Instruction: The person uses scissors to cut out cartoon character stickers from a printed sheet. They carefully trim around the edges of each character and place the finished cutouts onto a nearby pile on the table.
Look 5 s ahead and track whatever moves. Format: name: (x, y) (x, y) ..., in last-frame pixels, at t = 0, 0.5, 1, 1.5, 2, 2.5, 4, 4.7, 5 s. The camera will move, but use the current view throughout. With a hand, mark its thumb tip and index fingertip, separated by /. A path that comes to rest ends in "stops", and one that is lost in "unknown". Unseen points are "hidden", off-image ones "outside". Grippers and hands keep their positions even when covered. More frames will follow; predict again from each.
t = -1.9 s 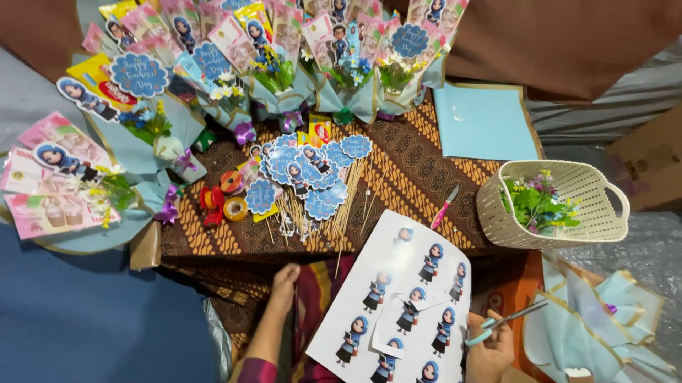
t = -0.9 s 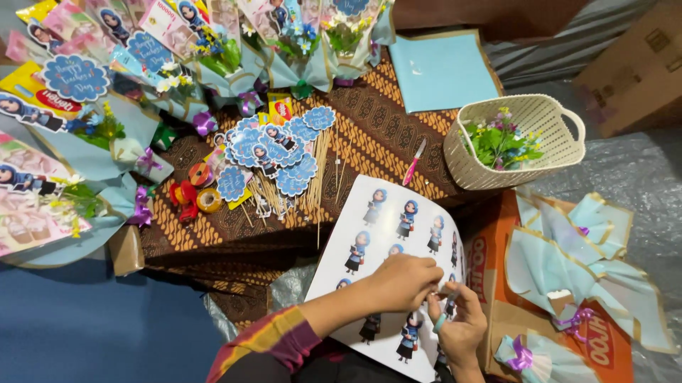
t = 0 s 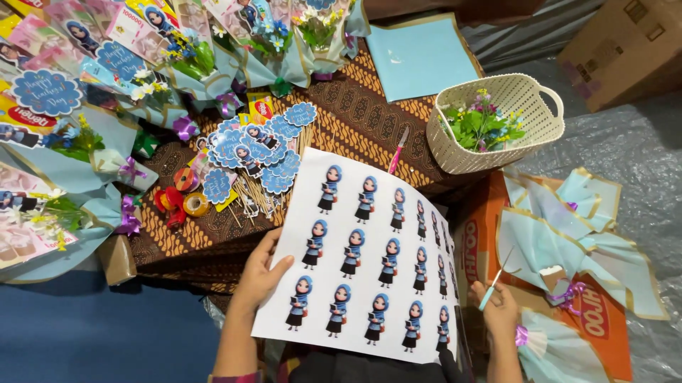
scissors with light blue handles: (493, 285) (503, 259) (600, 303) (538, 277) (558, 284) (575, 356) (484, 335) stops
printed sheet of cartoon stickers: (364, 259) (358, 264) (403, 270) (383, 274) (394, 276) (399, 264) (397, 267) (407, 272) (407, 270)
left hand: (294, 259)/(291, 232) (254, 279)/(251, 253) (275, 288)/(276, 265) (272, 300)/(272, 279) (399, 215)/(396, 179) (443, 178)/(437, 180) (441, 171)/(434, 173) (453, 180)/(447, 182) (452, 179)/(445, 181)
right hand: (477, 286)/(485, 283) (476, 263)/(490, 256) (555, 295)/(579, 278) (504, 276)/(523, 262) (517, 285)/(538, 269) (546, 374)/(546, 323) (473, 358)/(475, 347) (482, 368)/(478, 329) (471, 360)/(475, 333)

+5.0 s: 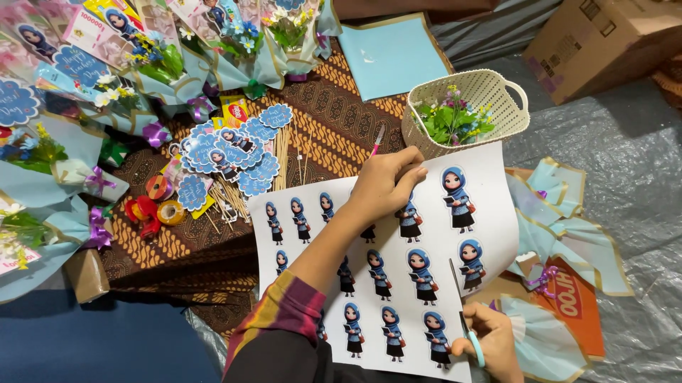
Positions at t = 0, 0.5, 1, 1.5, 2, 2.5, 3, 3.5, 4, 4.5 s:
scissors with light blue handles: (464, 318) (467, 317) (466, 346) (467, 348) (474, 331) (479, 327) (486, 332) (501, 336) (507, 334) (517, 342)
printed sheet of cartoon stickers: (384, 264) (391, 271) (382, 265) (377, 261) (377, 259) (379, 258) (382, 268) (388, 276) (390, 283) (393, 284)
left hand: (422, 172)/(415, 174) (436, 185)/(431, 188) (424, 164)/(418, 171) (419, 162)/(413, 169) (404, 161)/(399, 167) (403, 161)/(399, 169) (423, 175)/(414, 183) (442, 191)/(436, 194) (453, 200)/(448, 202) (461, 213)/(457, 209)
right hand: (453, 348)/(456, 321) (454, 344)/(471, 330) (451, 369)/(449, 311) (469, 379)/(444, 351) (482, 359)/(450, 324) (475, 356)/(458, 319) (486, 362)/(459, 332) (501, 376)/(482, 351) (497, 377)/(496, 352) (519, 377)/(504, 361)

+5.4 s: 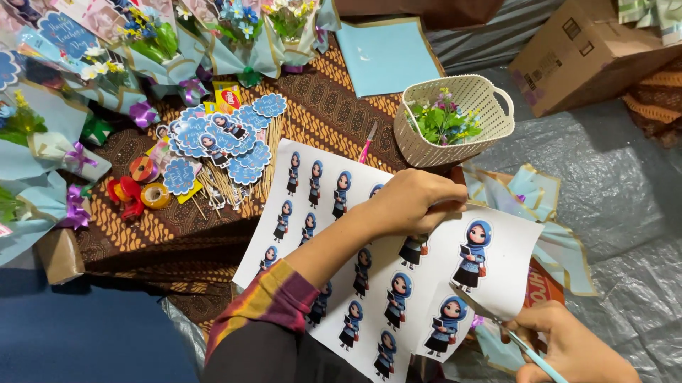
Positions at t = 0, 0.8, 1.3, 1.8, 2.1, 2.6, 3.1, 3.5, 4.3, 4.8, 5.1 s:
scissors with light blue handles: (505, 330) (498, 330) (504, 323) (491, 304) (498, 314) (486, 334) (477, 342) (470, 342) (472, 321) (477, 314) (473, 325)
printed sheet of cartoon stickers: (382, 264) (379, 258) (385, 253) (370, 240) (377, 241) (375, 246) (383, 242) (381, 240) (356, 236) stops
rounded cartoon girl cutout: hidden hidden hidden (436, 301) (444, 310) (439, 314) (431, 311) (426, 309) (419, 307) (425, 305) (419, 307)
left hand: (460, 212)/(450, 208) (465, 218)/(458, 215) (477, 223)/(493, 199) (411, 362)/(429, 346) (431, 338)/(441, 335) (442, 315)/(447, 325) (434, 314)/(436, 310) (430, 308)/(431, 307) (423, 312)/(429, 311) (433, 321)/(435, 317) (426, 300)/(425, 294)
right hand: (519, 365)/(525, 352) (503, 369)/(540, 342) (531, 363)/(495, 323) (507, 332)/(495, 327) (511, 331)/(497, 338) (477, 344)/(486, 352) (468, 350)/(467, 357) (453, 359)/(502, 362) (472, 339)/(469, 338) (484, 339)/(478, 334) (476, 357)/(484, 344)

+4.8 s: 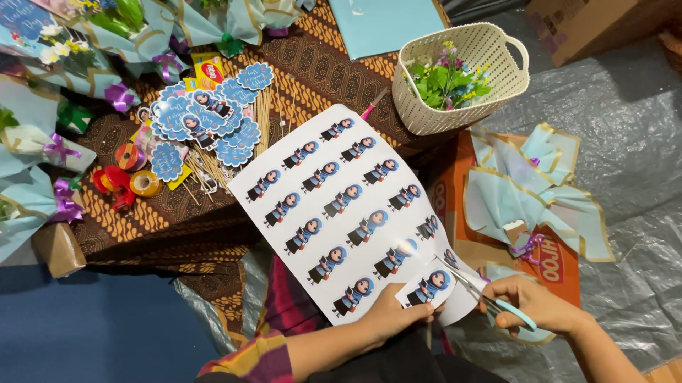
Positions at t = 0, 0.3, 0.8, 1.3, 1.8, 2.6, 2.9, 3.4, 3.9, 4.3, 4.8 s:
scissors with light blue handles: (483, 297) (478, 309) (485, 310) (483, 310) (488, 313) (462, 286) (487, 254) (499, 163) (458, 188) (419, 237) (410, 238)
printed sheet of cartoon stickers: (348, 218) (349, 221) (340, 223) (344, 212) (338, 220) (337, 225) (319, 224) (351, 224) (305, 227) stops
rounded cartoon girl cutout: (426, 290) (419, 293) (415, 305) (414, 309) (414, 312) (263, 224) (269, 270) (319, 317) (296, 255) (350, 225) (352, 219)
left hand: (434, 306)/(438, 301) (426, 287)/(426, 278) (420, 299)/(412, 308) (421, 300)/(411, 312) (423, 305)/(407, 315) (259, 220)/(261, 214) (262, 267)/(270, 264) (320, 308)/(328, 309) (297, 254)/(308, 246) (350, 230)/(351, 212) (354, 231)/(348, 246)
right hand: (490, 323)/(483, 316) (480, 344)/(490, 328) (499, 339)/(484, 330) (500, 338)/(491, 330) (496, 346)/(504, 334) (445, 294)/(446, 291) (473, 248)/(472, 246) (478, 166)/(492, 163) (430, 207)/(449, 178) (386, 261)/(397, 229) (391, 267)/(391, 234)

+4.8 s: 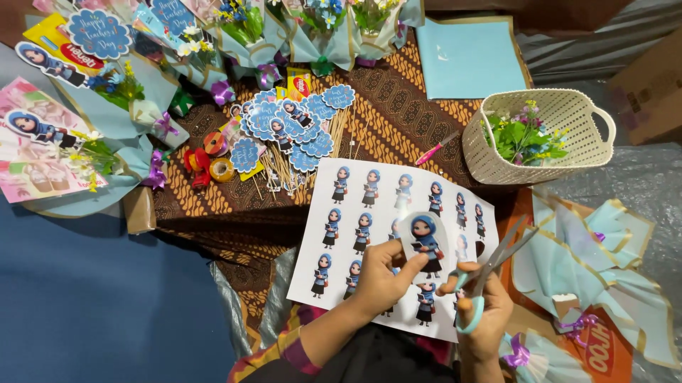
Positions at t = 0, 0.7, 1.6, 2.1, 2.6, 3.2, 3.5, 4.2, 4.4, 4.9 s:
scissors with light blue handles: (482, 277) (436, 308) (435, 308) (438, 306) (438, 307) (439, 306) (440, 306) (448, 310) (440, 315) (443, 320)
rounded cartoon girl cutout: (426, 245) (409, 256) (406, 260) (406, 261) (406, 263) (405, 265) (407, 264) (419, 239) (424, 244) (430, 258)
left hand: (425, 256)/(416, 269) (430, 265)/(406, 226) (429, 266)/(404, 223) (430, 267)/(404, 224) (431, 268)/(424, 245) (430, 268)/(424, 244) (432, 269)/(428, 248) (424, 258)/(431, 250) (423, 258)/(420, 269) (424, 268)/(399, 283)
right hand: (460, 299)/(458, 268) (421, 345)/(414, 295) (424, 346)/(412, 299) (422, 344)/(418, 312) (419, 343)/(419, 316) (416, 338)/(420, 318) (417, 337)/(422, 320) (432, 344)/(423, 305) (426, 353)/(417, 310) (433, 363)/(418, 319)

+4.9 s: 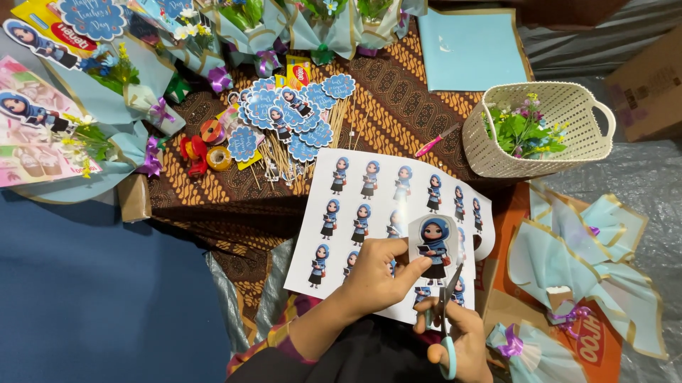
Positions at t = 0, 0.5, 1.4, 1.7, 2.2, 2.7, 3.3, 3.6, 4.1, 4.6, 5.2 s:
scissors with light blue handles: (444, 311) (447, 309) (449, 316) (449, 320) (448, 324) (452, 321) (463, 320) (464, 318) (465, 317) (464, 317) (460, 321)
rounded cartoon girl cutout: (434, 249) (437, 251) (441, 255) (441, 256) (441, 264) (442, 258) (431, 277) (432, 290) (430, 283) (431, 275) (431, 270)
left hand: (427, 259)/(402, 274) (431, 262)/(402, 278) (433, 265)/(399, 281) (433, 268)/(399, 282) (433, 273)/(397, 283) (438, 272)/(418, 286) (439, 286)/(437, 279) (457, 294)/(438, 320) (445, 284)/(432, 299) (438, 283)/(429, 282) (438, 275)/(445, 270)
right hand: (435, 354)/(419, 310) (437, 351)/(421, 312) (442, 362)/(427, 324) (443, 365)/(429, 328) (448, 372)/(435, 341) (447, 373)/(431, 323) (478, 373)/(434, 331) (475, 366)/(433, 324) (480, 367)/(445, 346) (470, 365)/(440, 328) (468, 368)/(437, 334)

